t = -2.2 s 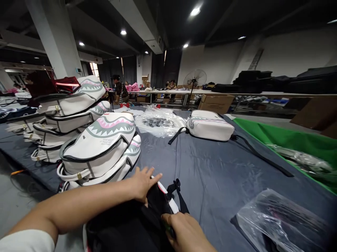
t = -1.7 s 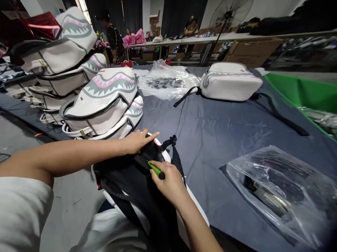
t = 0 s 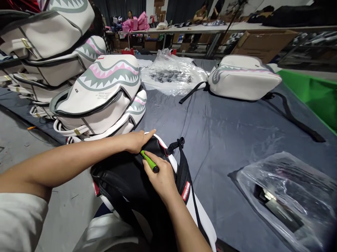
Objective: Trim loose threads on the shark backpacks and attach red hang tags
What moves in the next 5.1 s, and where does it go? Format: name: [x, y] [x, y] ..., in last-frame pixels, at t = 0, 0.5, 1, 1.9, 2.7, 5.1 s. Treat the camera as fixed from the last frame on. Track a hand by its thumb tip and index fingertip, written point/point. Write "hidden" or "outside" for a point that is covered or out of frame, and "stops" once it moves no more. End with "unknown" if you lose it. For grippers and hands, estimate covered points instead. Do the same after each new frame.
white shark backpack with black back: [147, 190] [146, 189] [148, 189] [148, 187] [149, 188] [149, 181]
left hand: [140, 149]/[155, 130] [140, 148]/[155, 130] [141, 146]/[155, 130] [141, 145]/[156, 130] [142, 145]/[156, 130] [152, 178]/[155, 166]

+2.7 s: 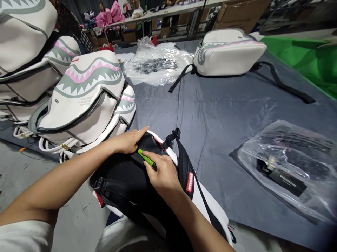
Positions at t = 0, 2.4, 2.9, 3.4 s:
white shark backpack with black back: [153, 189] [151, 183] [145, 154] [147, 158]
green thread trimming tool: [147, 159] hidden [165, 160] [171, 159]
left hand: [137, 146]/[149, 127] [153, 178]/[154, 166] [148, 169]/[158, 160] [151, 156]/[152, 142]

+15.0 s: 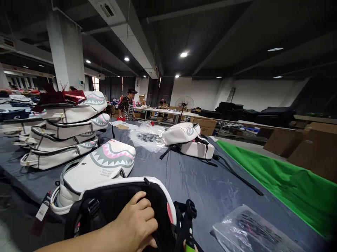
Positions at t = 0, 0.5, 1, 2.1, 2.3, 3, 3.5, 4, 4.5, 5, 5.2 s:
white shark backpack with black back: [124, 217] [130, 213] [134, 226] [134, 244] [133, 231] [132, 235] [132, 232] [133, 232] [129, 239] [130, 233] [129, 234]
green thread trimming tool: hidden hidden outside outside outside outside outside outside outside [200, 251] [199, 247]
left hand: [160, 244]/[151, 230] [165, 237]/[158, 226] [165, 233]/[161, 224] [173, 245]/[172, 239] [171, 243]/[173, 238] [173, 243]/[174, 238] [173, 243]/[174, 238] [172, 245]/[174, 240] [171, 243]/[171, 242] stops

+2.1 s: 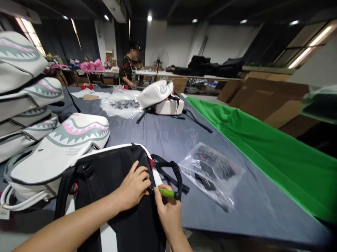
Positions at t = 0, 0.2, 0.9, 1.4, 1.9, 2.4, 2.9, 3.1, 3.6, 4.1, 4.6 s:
white shark backpack with black back: [113, 203] [112, 194] [112, 196] [111, 195] [112, 194] [108, 201] [109, 197] [108, 197] [107, 199] [107, 199] [108, 185]
green thread trimming tool: [167, 193] [168, 189] [173, 192] [173, 192] [173, 192] [172, 192] [169, 186] [168, 184] stops
right hand: [155, 187]/[157, 186] [157, 186]/[157, 186] [161, 185]/[161, 187] [161, 185]/[160, 188] [161, 185]/[160, 187] [159, 185]/[157, 188] [155, 182]/[154, 185] stops

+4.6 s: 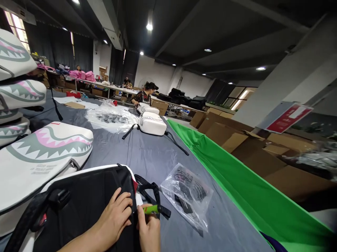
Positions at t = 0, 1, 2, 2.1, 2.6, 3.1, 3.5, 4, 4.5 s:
white shark backpack with black back: [84, 213] [89, 206] outside outside outside outside outside outside [108, 251]
green thread trimming tool: [151, 209] [146, 208] outside hidden outside outside [146, 248] [136, 200] [137, 199]
left hand: [126, 216]/[133, 213] [126, 213]/[133, 213] outside outside [121, 244]/[124, 242] [124, 217]/[136, 182] [118, 229]/[140, 185] [121, 208]/[131, 183] [123, 215]/[137, 179]
right hand: [139, 206]/[136, 210] [139, 204]/[136, 210] outside outside outside outside [135, 236]/[137, 218] [125, 220]/[136, 189] [130, 212]/[135, 189]

